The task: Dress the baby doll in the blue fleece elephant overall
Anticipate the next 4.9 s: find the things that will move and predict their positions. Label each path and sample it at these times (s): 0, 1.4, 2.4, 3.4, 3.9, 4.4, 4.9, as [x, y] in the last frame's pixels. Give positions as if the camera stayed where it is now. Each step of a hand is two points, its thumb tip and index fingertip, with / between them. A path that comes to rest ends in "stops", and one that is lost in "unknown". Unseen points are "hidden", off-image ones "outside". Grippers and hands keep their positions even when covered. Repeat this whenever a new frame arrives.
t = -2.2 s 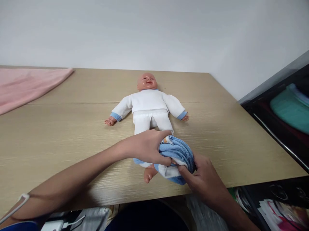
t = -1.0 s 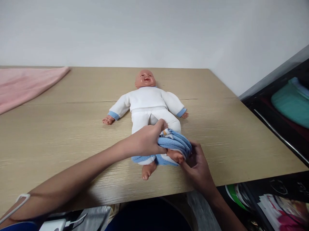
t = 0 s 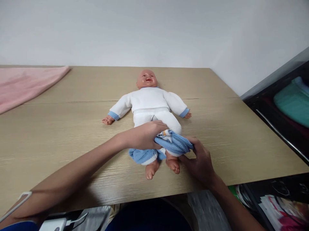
blue fleece elephant overall: [168, 145] [158, 136] [154, 127] [153, 125] [152, 120] stops
left hand: [159, 143]/[162, 141] [143, 122]/[143, 122] [141, 109]/[139, 111] unknown
right hand: [177, 149]/[180, 142] [169, 116]/[172, 116] [162, 105]/[167, 108] [168, 110]/[172, 114] [164, 97]/[165, 101] [167, 105]/[164, 103] [169, 103]/[165, 105]

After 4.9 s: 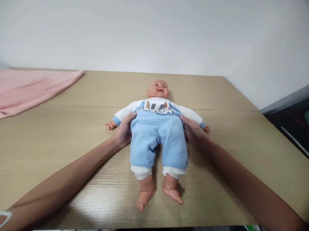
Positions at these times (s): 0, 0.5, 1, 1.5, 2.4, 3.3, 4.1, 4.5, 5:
baby doll: [157, 121] [159, 123] [158, 119] [157, 120] [158, 121] [161, 124] [159, 125] [159, 125] [162, 128]
blue fleece elephant overall: [158, 133] [160, 135] [160, 131] [159, 132] [162, 135] [163, 141] [162, 141] [159, 142] [153, 141]
left hand: [140, 113]/[142, 113] [141, 123]/[140, 123] [137, 113]/[143, 117] [134, 112]/[137, 114] [137, 114]/[139, 114] [136, 115]/[137, 120] [135, 114]/[136, 118] [133, 116]/[135, 121] [135, 121]/[137, 123]
right hand: [178, 115]/[174, 116] [176, 126]/[176, 128] [181, 120]/[180, 124] [181, 118]/[182, 123] [182, 114]/[181, 118] [186, 115]/[185, 122] [186, 118]/[191, 114] [133, 104]/[131, 105] [130, 114]/[124, 114]

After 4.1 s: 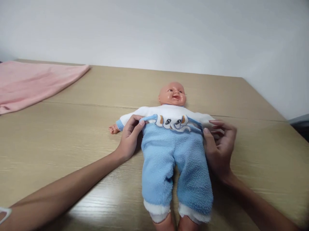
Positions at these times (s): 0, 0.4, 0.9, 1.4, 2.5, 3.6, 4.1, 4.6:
blue fleece elephant overall: [175, 155] [173, 158] [168, 160] [169, 164] [171, 159] [173, 155] stops
left hand: [145, 120]/[145, 125] [143, 124]/[144, 128] [145, 131]/[148, 133] [143, 141]/[145, 137] [134, 110]/[134, 116] [153, 108]/[152, 109] unknown
right hand: [204, 128]/[211, 125] [143, 108]/[140, 109] [138, 118]/[131, 117] [153, 109]/[142, 103] [147, 104]/[153, 115] [162, 108]/[168, 110] stops

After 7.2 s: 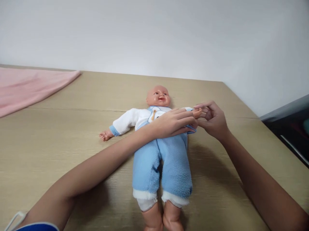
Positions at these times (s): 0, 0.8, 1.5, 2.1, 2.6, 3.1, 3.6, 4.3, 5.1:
left hand: [194, 128]/[193, 129] [193, 119]/[188, 115] [184, 115]/[179, 116] [179, 112]/[181, 109] [175, 109]/[179, 109] [173, 108]/[177, 108] [170, 111]/[175, 112] [157, 120]/[158, 116] [136, 129]/[135, 131]
right hand: [189, 121]/[196, 109] [188, 127]/[184, 125] [191, 120]/[189, 125] unknown

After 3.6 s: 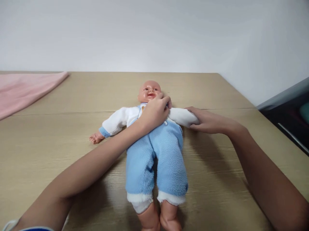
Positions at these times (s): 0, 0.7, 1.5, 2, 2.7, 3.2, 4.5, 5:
left hand: [164, 107]/[170, 107] [149, 118]/[150, 114] [129, 129]/[128, 131] [123, 123]/[124, 126] [138, 166]/[126, 145] [145, 222]/[137, 189] [179, 130]/[172, 112] [177, 119]/[177, 108]
right hand: [191, 126]/[182, 114] [176, 128]/[177, 131] [178, 126]/[179, 120] [143, 202]/[143, 199] [174, 209]/[167, 192] [183, 215]/[176, 192] [191, 128]/[193, 117] [202, 125]/[202, 114]

